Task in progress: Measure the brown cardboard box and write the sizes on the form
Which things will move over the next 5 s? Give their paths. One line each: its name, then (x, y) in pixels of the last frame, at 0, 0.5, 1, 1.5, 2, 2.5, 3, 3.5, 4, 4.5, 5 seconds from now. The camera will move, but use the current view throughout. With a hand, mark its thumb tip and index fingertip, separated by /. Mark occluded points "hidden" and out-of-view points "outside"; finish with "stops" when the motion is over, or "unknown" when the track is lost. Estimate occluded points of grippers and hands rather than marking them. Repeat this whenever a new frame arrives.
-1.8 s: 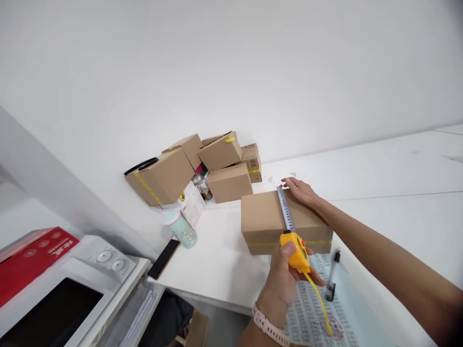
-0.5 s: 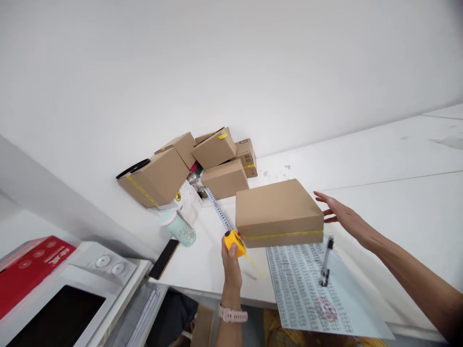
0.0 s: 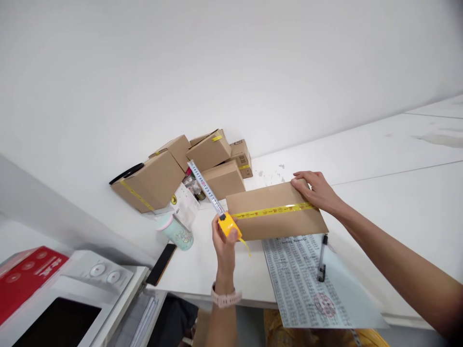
brown cardboard box with yellow tape stripe: (276, 211) (276, 210) (275, 212) (275, 212) (278, 221) (267, 213) (269, 211) (269, 211) (269, 211) (285, 202) (293, 192)
yellow tape measure: (229, 227) (293, 286) (299, 289) (298, 286) (233, 259) (238, 253) (260, 264) (294, 282) (246, 206) (261, 200) (272, 187)
left hand: (236, 228)/(226, 215) (303, 308)/(289, 263) (306, 309)/(291, 265) (317, 313)/(292, 265) (232, 263)/(225, 243) (242, 253)/(232, 240) unknown
right hand: (293, 180)/(292, 184) (293, 183)/(278, 178) (289, 187)/(268, 184) (288, 189)/(269, 183) (302, 205)/(306, 190) (298, 214)/(296, 203) (379, 205)/(353, 207) (331, 251)/(321, 245) (314, 252)/(317, 254) (318, 251)/(320, 257) (322, 253)/(325, 259)

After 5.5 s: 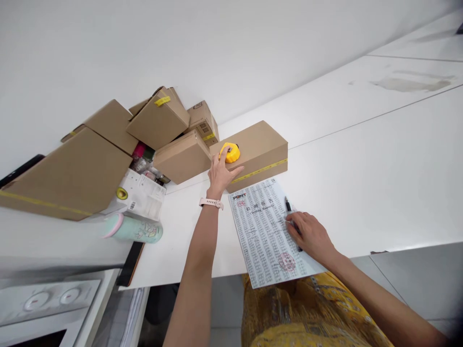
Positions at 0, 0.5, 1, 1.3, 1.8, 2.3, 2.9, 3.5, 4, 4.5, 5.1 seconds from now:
black and clear pen: (293, 223) (340, 207) (302, 183) (298, 182) (296, 174) (292, 172) (291, 174) (290, 175) (293, 174) stops
left hand: (240, 168)/(228, 146) (284, 215)/(270, 190) (279, 206)/(276, 195) (278, 205)/(278, 194) (283, 209)/(280, 194) stops
right hand: (289, 223)/(287, 224) (333, 211)/(325, 202) (282, 182)/(283, 184) (277, 182)/(281, 183) (276, 179)/(280, 183) (276, 182)/(281, 186) stops

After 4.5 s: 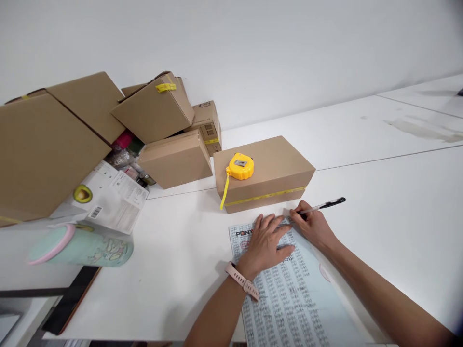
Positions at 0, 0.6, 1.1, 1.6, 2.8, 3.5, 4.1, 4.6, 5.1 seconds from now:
black and clear pen: (318, 207) (317, 207) (318, 207) (320, 206) (320, 206) (320, 206) (335, 217) (313, 235) (313, 235)
right hand: (290, 211)/(296, 217) (291, 212)/(297, 217) (291, 211)/(297, 217) (293, 211)/(298, 216) (294, 211)/(300, 215) (294, 212)/(300, 216) (302, 207)/(303, 209) (322, 218)/(307, 208) (325, 165)/(312, 161)

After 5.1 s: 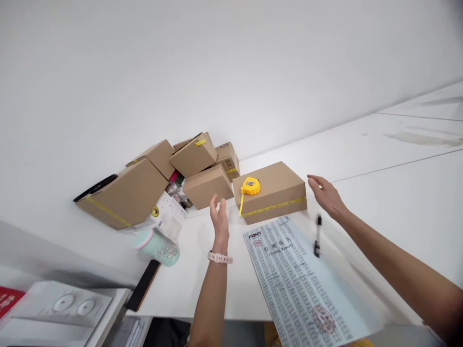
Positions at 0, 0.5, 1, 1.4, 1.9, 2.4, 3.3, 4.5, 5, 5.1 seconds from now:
yellow tape measure: (250, 186) (253, 185) (253, 195) (213, 195) (218, 194) (230, 200) (266, 219) (273, 206) (277, 210) (278, 210)
left hand: (222, 198)/(219, 194) (259, 184)/(244, 177) (245, 186)/(254, 187) (208, 186)/(215, 189) (217, 187)/(219, 188) unknown
right hand: (310, 179)/(305, 177) (284, 178)/(278, 177) (263, 177)/(266, 193) (294, 155)/(300, 164) (287, 168)/(293, 175) (286, 170)/(293, 177) (280, 166)/(280, 169) (273, 171)/(265, 167) (266, 174)/(258, 171) (266, 174)/(258, 171)

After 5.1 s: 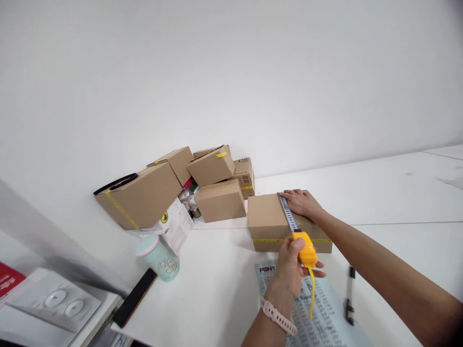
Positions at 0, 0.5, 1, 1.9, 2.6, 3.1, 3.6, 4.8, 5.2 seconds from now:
brown cardboard box with yellow tape stripe: (288, 223) (288, 223) (296, 222) (295, 259) (293, 256) (293, 254) (288, 255) (259, 238) (259, 238)
yellow tape measure: (304, 249) (273, 253) (243, 239) outside outside outside (229, 287) outside outside
left hand: (305, 240)/(305, 240) (279, 253)/(267, 236) (246, 239)/(242, 227) outside outside outside (232, 292)/(221, 265) outside outside
right hand: (288, 200)/(278, 195) (327, 188)/(321, 185) (325, 201)/(323, 196) (313, 221)/(292, 215) (316, 223)/(289, 218) (314, 220)/(296, 208) (322, 233)/(319, 228) (390, 251)/(350, 228) (385, 345)/(354, 327)

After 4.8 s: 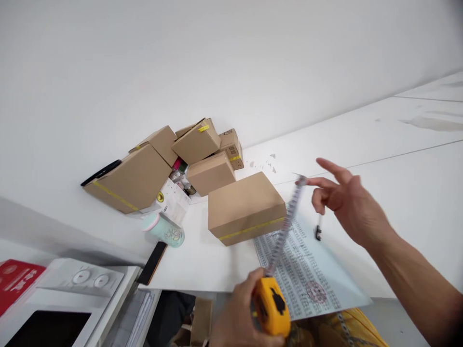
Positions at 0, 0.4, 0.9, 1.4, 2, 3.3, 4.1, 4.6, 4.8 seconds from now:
yellow tape measure: (271, 307) (297, 291) (231, 202) (236, 191) stops
black and clear pen: (319, 226) (319, 226) (319, 222) (347, 199) (355, 193) (336, 192) stops
left hand: (276, 341)/(259, 271) (306, 324)/(289, 263) (237, 206)/(226, 192) (274, 215)/(271, 202) (360, 252)/(337, 222) (325, 220)/(314, 206) stops
right hand: (336, 175)/(312, 167) (330, 238)/(313, 234) (313, 212)/(316, 209) (345, 197)/(346, 192) (323, 189)/(325, 197) (309, 196)/(317, 202) stops

